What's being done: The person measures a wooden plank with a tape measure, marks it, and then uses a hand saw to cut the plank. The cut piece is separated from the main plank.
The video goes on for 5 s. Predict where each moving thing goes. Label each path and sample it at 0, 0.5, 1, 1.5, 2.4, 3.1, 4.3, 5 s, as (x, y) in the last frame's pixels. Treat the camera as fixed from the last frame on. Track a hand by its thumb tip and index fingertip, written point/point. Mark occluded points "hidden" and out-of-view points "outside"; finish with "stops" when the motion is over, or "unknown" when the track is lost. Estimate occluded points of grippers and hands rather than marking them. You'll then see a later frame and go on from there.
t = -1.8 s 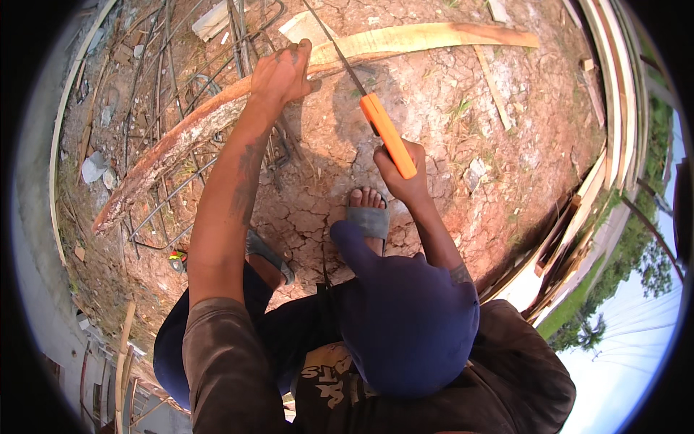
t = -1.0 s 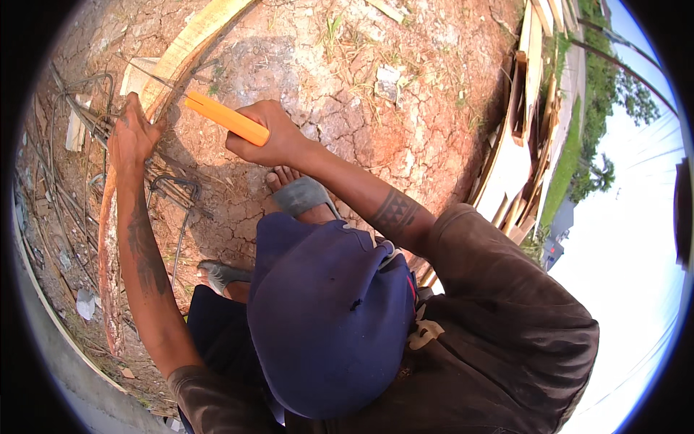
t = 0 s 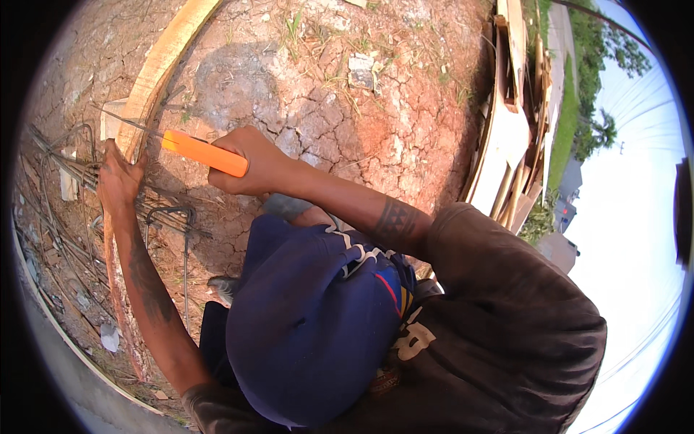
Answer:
hand saw with orange handle: (178, 142) (243, 156) (255, 160) (189, 131) (229, 143) (203, 130) (188, 126) (181, 132)
right hand: (216, 178)/(229, 170) (289, 190)/(292, 189) (298, 193)/(297, 191) (231, 164)/(239, 162) (274, 180)/(273, 179) (240, 157)/(246, 155) (263, 180)/(265, 179) (240, 172)/(249, 169)

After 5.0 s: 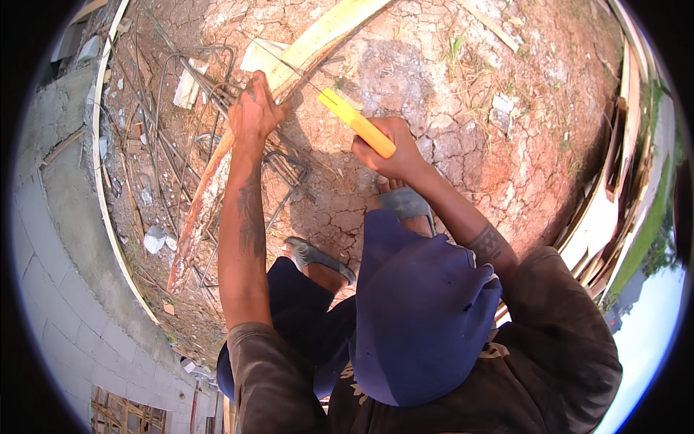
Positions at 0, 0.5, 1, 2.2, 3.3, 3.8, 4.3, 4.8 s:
hand saw with orange handle: (332, 101) (388, 138) (430, 157) (357, 131) (343, 121) (392, 146) (382, 137) (330, 91)
long wooden plank with bark edge: (275, 87) (281, 86) (293, 92) (289, 91) (272, 83) (275, 87) (272, 83) (272, 74)
left hand: (286, 105)/(258, 77) (289, 110)/(260, 85) (295, 116)/(272, 91) (296, 109)/(269, 87) (272, 105)/(252, 81) (274, 102)/(255, 74) stops
right hand: (376, 159)/(384, 159) (412, 185)/(416, 185) (438, 196)/(439, 198) (384, 173)/(392, 173) (372, 162)/(382, 164) (403, 172)/(411, 174) (394, 168)/(399, 171) (364, 134)/(368, 136)

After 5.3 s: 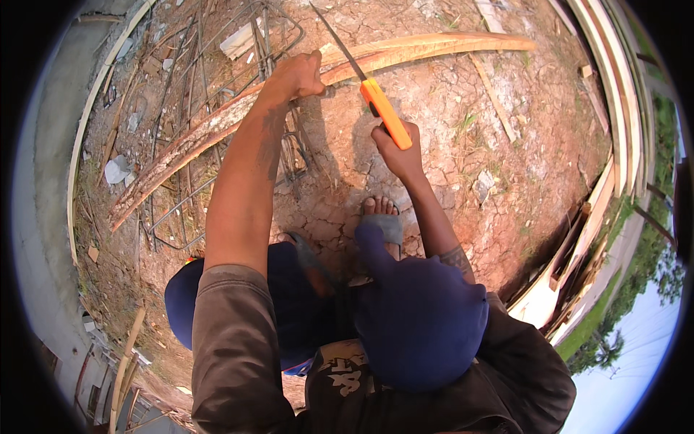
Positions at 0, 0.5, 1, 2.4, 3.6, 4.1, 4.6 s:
hand saw with orange handle: (372, 91) (382, 118) (402, 151) (400, 147) (410, 170) (411, 170) (375, 110)
right hand: (378, 140)/(384, 149) (391, 162)/(389, 157) (408, 187)/(405, 185) (404, 178)/(406, 181) (417, 200)/(415, 186) (409, 196)/(406, 192) (384, 150)/(386, 154)

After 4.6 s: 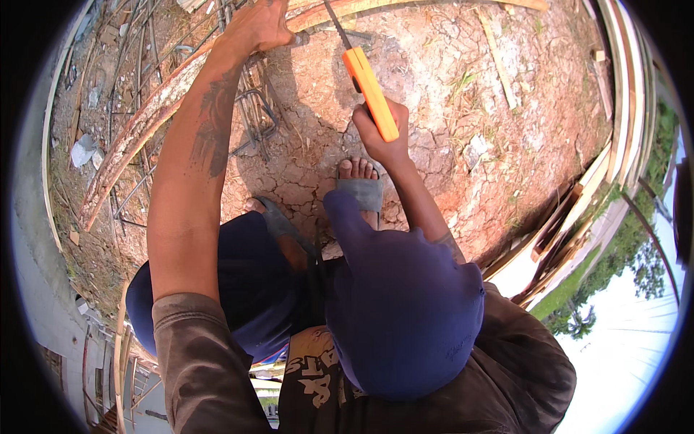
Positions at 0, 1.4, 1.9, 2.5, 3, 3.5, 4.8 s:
hand saw with orange handle: (357, 63) (343, 28) (357, 65) (384, 117) (373, 75) (357, 55) (355, 49)
long wooden plank with bark edge: (294, 13) (288, 10) (284, 16) (153, 110) (116, 182) (153, 101) (301, 14)
right hand: (366, 112)/(367, 117) (351, 88)/(357, 96) (368, 117)/(368, 118) (381, 150)/(378, 151) (372, 122)/(373, 123) (371, 105)/(375, 113) (373, 113)/(372, 106)

